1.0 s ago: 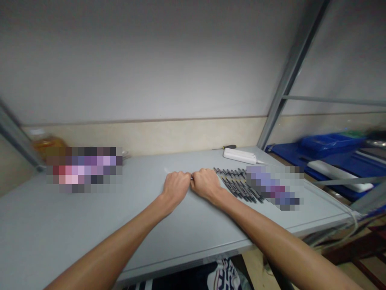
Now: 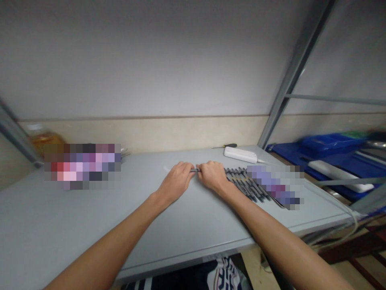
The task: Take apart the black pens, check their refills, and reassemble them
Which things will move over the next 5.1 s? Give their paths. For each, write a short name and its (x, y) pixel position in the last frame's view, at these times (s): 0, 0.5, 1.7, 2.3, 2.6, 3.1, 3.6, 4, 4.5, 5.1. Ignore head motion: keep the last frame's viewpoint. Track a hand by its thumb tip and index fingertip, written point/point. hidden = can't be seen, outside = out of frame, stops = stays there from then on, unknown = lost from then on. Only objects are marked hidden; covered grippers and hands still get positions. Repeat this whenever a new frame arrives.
black pen: (195, 170) (191, 172) (189, 164) (188, 163) (189, 162) (189, 162) stops
left hand: (195, 174)/(193, 173) (188, 166)/(188, 179) (179, 160)/(179, 162) (177, 159)/(177, 162) (177, 159)/(176, 161) (178, 159)/(177, 161) (174, 157)/(173, 161) (170, 155)/(169, 159) (170, 155)/(169, 160) (173, 157)/(171, 162)
right hand: (198, 166)/(201, 170) (195, 167)/(198, 171) (194, 168)/(196, 166) (194, 167)/(197, 165) (195, 164)/(197, 164) (197, 164)/(200, 161) (201, 160)/(203, 157) (205, 155)/(205, 155) (205, 156)/(205, 155) (202, 158)/(203, 156)

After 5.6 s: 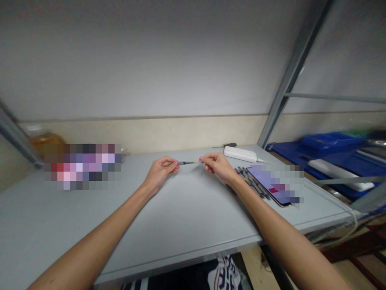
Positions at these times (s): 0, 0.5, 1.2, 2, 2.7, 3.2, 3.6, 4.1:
right hand: (199, 158)/(202, 164) (199, 158)/(200, 164) (198, 159)/(196, 158) (197, 161)/(197, 153) (197, 159)/(195, 167) (194, 165)/(194, 166) (196, 164)/(195, 174) (195, 164)/(193, 168)

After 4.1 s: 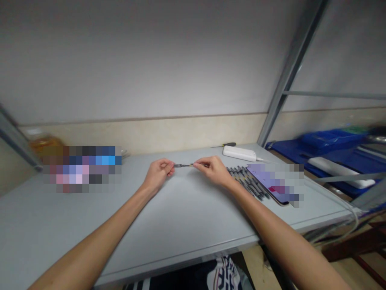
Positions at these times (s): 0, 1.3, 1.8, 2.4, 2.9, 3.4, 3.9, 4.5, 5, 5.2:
black pen: (186, 165) (209, 168) (211, 166) (211, 167) (213, 166) (202, 172) hidden hidden hidden hidden
bunch of black pens: (249, 181) (249, 181) (249, 181) (249, 181) (249, 181) (249, 181) (238, 183) (233, 182) (228, 180) (225, 180)
left hand: (178, 164)/(174, 166) (182, 174)/(183, 177) (182, 177)/(183, 180) (182, 177)/(183, 181) (183, 178)/(183, 182) stops
right hand: (194, 165)/(192, 169) (219, 142)/(223, 152) (224, 137)/(224, 150) (223, 141)/(225, 150) (224, 139)/(223, 150) (199, 175)/(195, 174) (214, 178)/(226, 161) (214, 180)/(223, 164) (218, 180)/(219, 167) (218, 182)/(213, 163)

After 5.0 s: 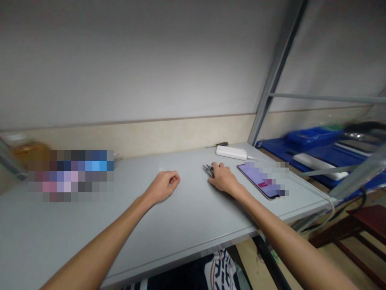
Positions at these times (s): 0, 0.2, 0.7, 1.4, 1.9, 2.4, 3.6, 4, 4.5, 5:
bunch of black pens: (220, 179) (217, 179) (190, 164) (179, 172) (178, 166) (177, 167) (178, 171) stops
left hand: (178, 180)/(179, 185) (179, 180)/(179, 185) (188, 184)/(187, 170) (193, 189)/(191, 176) (188, 177)/(189, 166) (194, 185)/(189, 162) (189, 181)/(189, 166) (181, 176)/(185, 166) (185, 178)/(182, 162) (185, 178)/(184, 166)
right hand: (212, 179)/(212, 167) (211, 181)/(206, 164) (184, 161)/(184, 142) (172, 166)/(174, 148) (168, 165)/(175, 144) (166, 171)/(175, 146) (166, 170)/(174, 146) (168, 168)/(177, 145) (169, 160)/(175, 144) (168, 161)/(167, 160)

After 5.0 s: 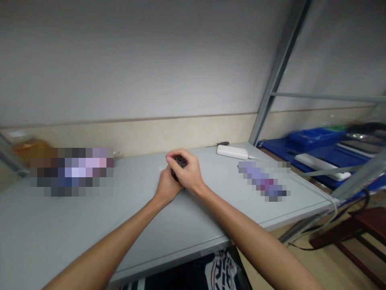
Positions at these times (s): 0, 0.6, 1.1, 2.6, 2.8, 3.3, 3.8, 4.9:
bunch of black pens: (178, 168) (180, 173) (165, 188) (143, 187) stops
black pen: hidden hidden hidden (158, 188) (158, 189) (159, 191) (163, 188) (169, 181)
left hand: (186, 176)/(184, 165) (188, 183)/(189, 175) (176, 184)/(174, 185) (161, 176)/(147, 172) (158, 177)/(147, 172) (163, 175)/(155, 168) (158, 177)/(154, 166) (159, 179)/(154, 163)
right hand: (168, 158)/(168, 158) (172, 156)/(174, 159) (168, 163)/(170, 157) (169, 185)/(165, 179) (172, 183)/(167, 181) (173, 181)/(168, 181) (176, 181)/(171, 181) (184, 179)/(179, 177)

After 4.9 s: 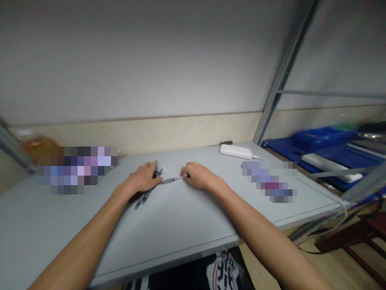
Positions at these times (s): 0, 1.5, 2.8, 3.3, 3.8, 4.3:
black pen: (172, 180) (180, 171) (184, 162) (187, 176) (186, 177) (188, 181)
left hand: (162, 177)/(157, 162) (146, 194)/(152, 164) (166, 171)/(170, 151) (181, 171)/(181, 175) (179, 175)/(179, 179) (187, 174)/(186, 177)
right hand: (186, 178)/(182, 176) (190, 165)/(186, 167) (190, 165)/(193, 169) (186, 182)/(196, 184) (185, 180)/(189, 183) (186, 186)/(200, 182)

